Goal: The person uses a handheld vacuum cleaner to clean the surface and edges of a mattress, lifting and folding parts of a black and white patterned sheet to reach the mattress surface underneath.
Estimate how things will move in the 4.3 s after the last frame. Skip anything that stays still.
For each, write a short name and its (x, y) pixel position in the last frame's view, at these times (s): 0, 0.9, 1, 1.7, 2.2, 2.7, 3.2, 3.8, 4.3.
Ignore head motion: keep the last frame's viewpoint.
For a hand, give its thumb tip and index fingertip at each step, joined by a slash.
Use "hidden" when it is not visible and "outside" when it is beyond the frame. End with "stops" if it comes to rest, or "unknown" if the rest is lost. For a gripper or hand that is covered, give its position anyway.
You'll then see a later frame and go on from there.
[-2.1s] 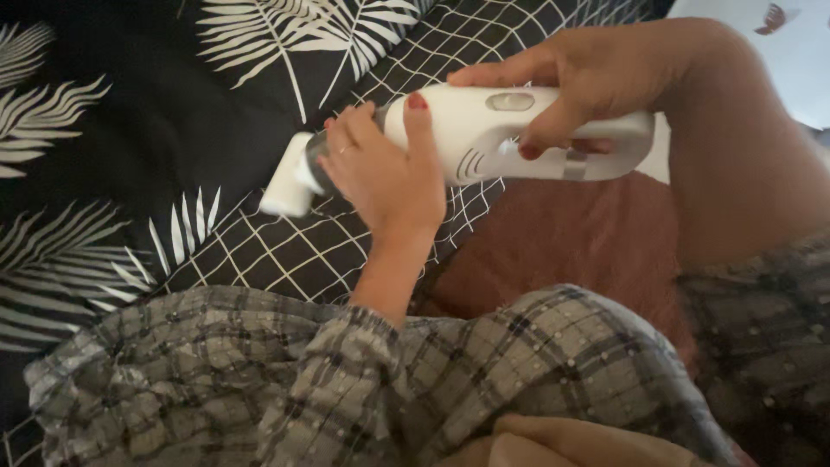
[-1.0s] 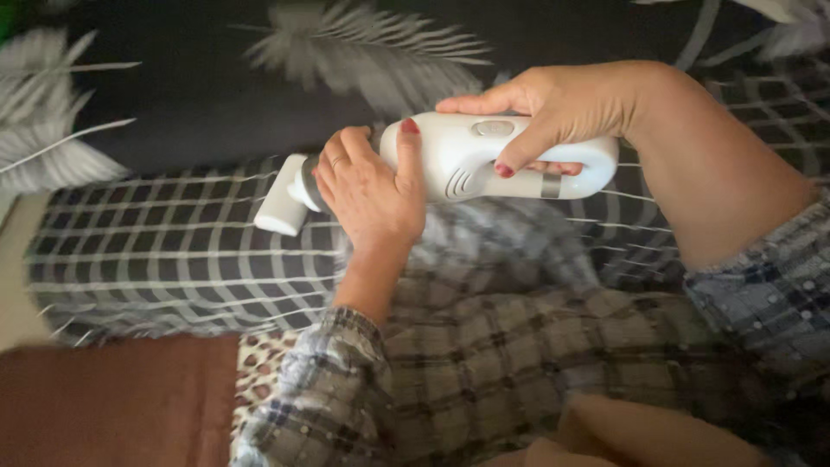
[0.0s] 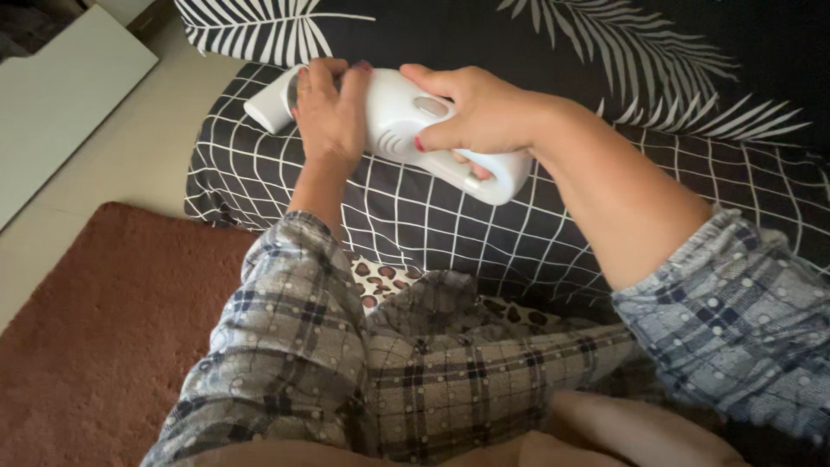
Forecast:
white handheld vacuum cleaner: (389, 117) (416, 133) (421, 132) (416, 140) (445, 145) (531, 163) (545, 168) (652, 203) outside
left hand: (366, 69)/(342, 67) (403, 77)/(389, 83) (408, 80)/(394, 82) (394, 88)/(391, 89) (421, 90)/(416, 92) (522, 113)/(514, 112) (524, 112)/(520, 112) (636, 137)/(621, 136) outside
right hand: (429, 148)/(404, 70) (444, 159)/(448, 84) (453, 163)/(456, 90) (458, 173)/(459, 97) (494, 175)/(492, 97) (567, 197)/(593, 116) (591, 209)/(604, 128) (707, 252)/(719, 160) outside

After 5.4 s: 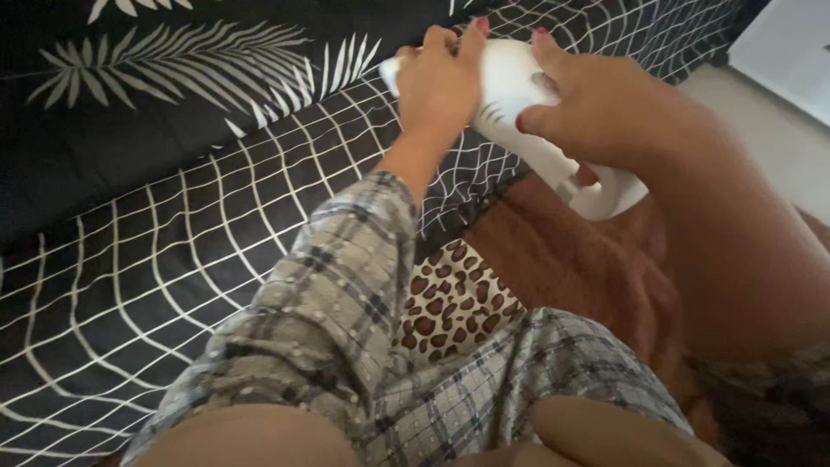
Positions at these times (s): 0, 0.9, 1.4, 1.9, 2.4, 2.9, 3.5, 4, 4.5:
white handheld vacuum cleaner: (506, 93) (505, 66) (425, 126) (381, 204) (213, 285) outside outside (206, 283) (358, 186)
left hand: (476, 50)/(468, 36) (478, 4)/(448, 4) (393, 72)/(374, 77) (354, 158)/(345, 155) (164, 251)/(149, 241) outside outside (167, 241)/(160, 232) (332, 137)/(329, 131)
right hand: (536, 129)/(553, 41) (552, 78)/(501, 57) (459, 152)/(429, 70) (428, 243)/(380, 142) (274, 316)/(184, 222) (61, 402)/outside outside (238, 314)/(184, 219) (379, 227)/(367, 118)

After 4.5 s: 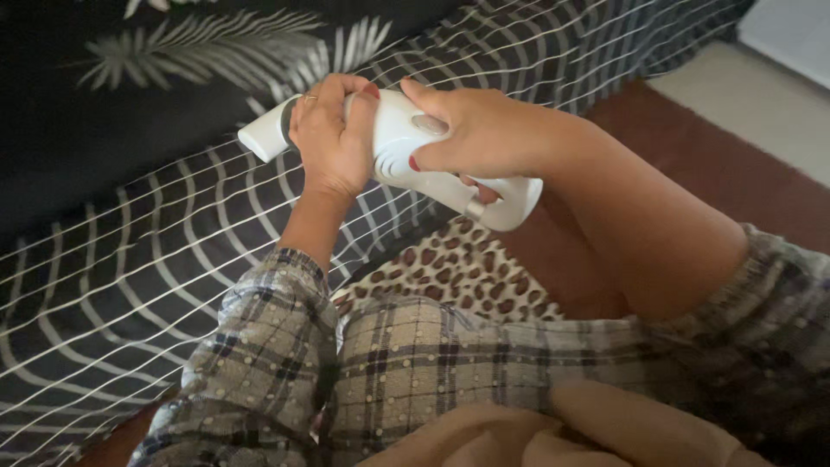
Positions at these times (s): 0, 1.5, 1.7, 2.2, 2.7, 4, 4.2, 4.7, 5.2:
white handheld vacuum cleaner: (393, 137) (451, 18) (458, 17) (478, 1) (512, 1) (335, 40) (332, 53) (324, 75) (348, 96)
mattress with black leaf-print sheet: (162, 84) (162, 84) (162, 84) (162, 84) (162, 84) outside outside outside (227, 23)
left hand: (369, 93)/(365, 89) outside outside outside (378, 10)/(376, 30) outside/(227, 8) (204, 23)/(237, 36) (212, 45)/(247, 62) (338, 76)/(296, 87)
right hand: (416, 168)/(405, 71) (473, 31)/(474, 0) (484, 11)/outside outside (540, 37)/outside (376, 62)/(362, 15) (373, 78)/(362, 30) (358, 100)/(343, 37) (366, 130)/(360, 73)

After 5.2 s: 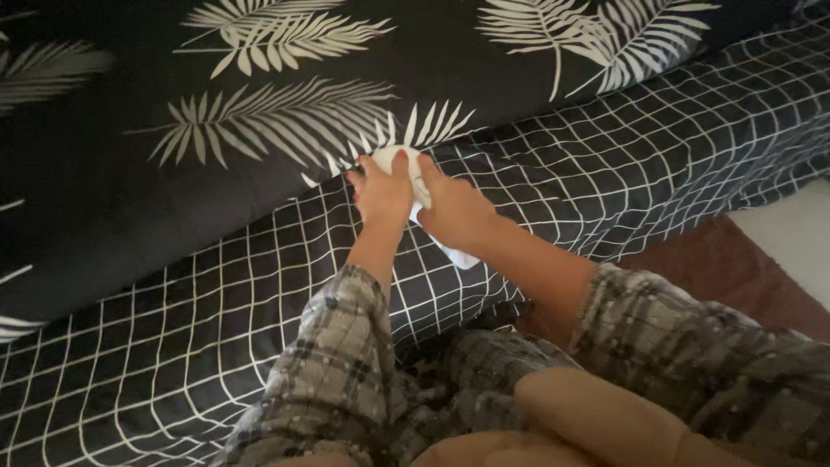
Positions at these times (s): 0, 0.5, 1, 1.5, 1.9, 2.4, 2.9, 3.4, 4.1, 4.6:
white handheld vacuum cleaner: (410, 175) (423, 184) (394, 210) (324, 171) (336, 217) (314, 191) (291, 177) (271, 223) (266, 254) (176, 226)
mattress with black leaf-print sheet: (298, 104) (298, 104) (298, 104) (284, 63) (264, 53) (245, 72) (237, 73) (215, 89) (132, 97) (161, 67)
left hand: (402, 152)/(356, 155) (428, 171)/(390, 160) (325, 201)/(318, 197) (280, 125)/(280, 122) (221, 82)/(232, 81) (234, 116)/(244, 145) (233, 88)/(237, 138) (252, 108)/(255, 159) (250, 57)/(257, 109) (246, 67)/(258, 114)
right hand: (426, 218)/(427, 157) (446, 229)/(448, 166) (424, 258)/(427, 190) (355, 203)/(339, 138) (389, 267)/(371, 196) (358, 228)/(343, 163) (333, 208)/(314, 146) (317, 263)/(290, 196) (298, 285)/(271, 222) (259, 258)/(247, 232)

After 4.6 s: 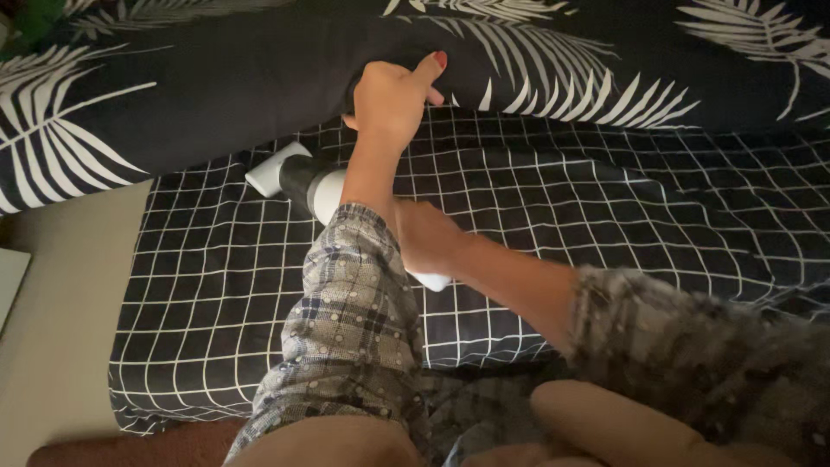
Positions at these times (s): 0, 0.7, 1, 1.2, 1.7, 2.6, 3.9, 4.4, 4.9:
white handheld vacuum cleaner: (332, 198) (403, 154) (503, 127) (574, 135) (622, 195) (586, 198) (734, 176) (692, 192) (621, 211)
mattress with black leaf-print sheet: (376, 49) (337, 54) (432, 39) (449, 37) (498, 37) (471, 77) (431, 66) (443, 57) (453, 65)
left hand: (442, 55)/(435, 104) (438, 34)/(430, 76) (414, 8)/(414, 53) (420, 6)/(406, 49) outside (494, 147)/(402, 109) (520, 86)/(474, 21) (520, 101)/(471, 42) (531, 115)/(484, 50)
right hand: (396, 243)/(388, 215) (427, 187)/(418, 139) (535, 158)/(531, 103) (597, 171)/(606, 116) (629, 244)/(674, 182) (600, 253)/(628, 183) (753, 228)/(791, 161) (712, 257)/(746, 182) (645, 276)/(665, 197)

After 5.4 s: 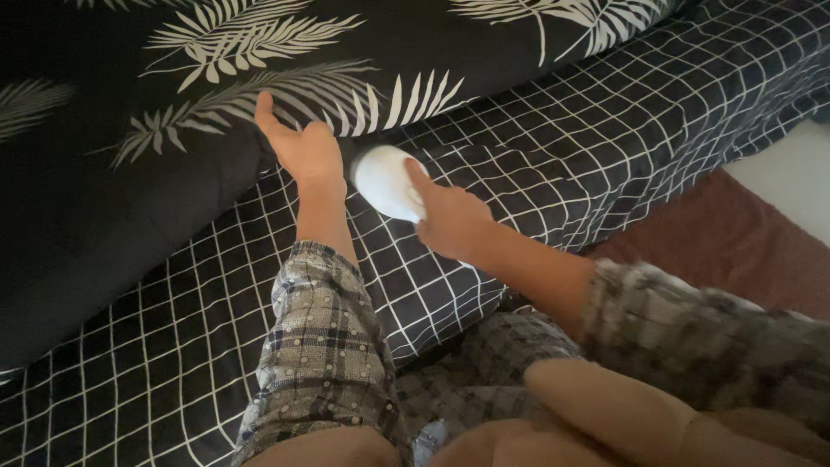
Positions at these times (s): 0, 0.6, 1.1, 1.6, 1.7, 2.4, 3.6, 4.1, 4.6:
white handheld vacuum cleaner: (388, 182) (389, 191) (390, 223) (371, 207) (367, 212) (295, 274) (201, 317) (213, 317) (205, 315)
mattress with black leaf-print sheet: (233, 93) (241, 96) (252, 113) (252, 129) (252, 131) (206, 150) (159, 88) (93, 152) (79, 147)
left hand: (319, 132)/(260, 92) (325, 145)/(266, 111) (337, 167)/(286, 131) (332, 188)/(293, 161) (314, 204)/(283, 187) (127, 286)/(153, 266) outside (30, 250)/(21, 259) (25, 253)/(21, 268)
right hand: (426, 225)/(412, 158) (432, 235)/(418, 166) (429, 269)/(412, 195) (417, 249)/(395, 183) (416, 252)/(391, 184) (352, 301)/(315, 236) (234, 334)/(182, 283) (143, 328)/(156, 303) (129, 321)/(134, 299)

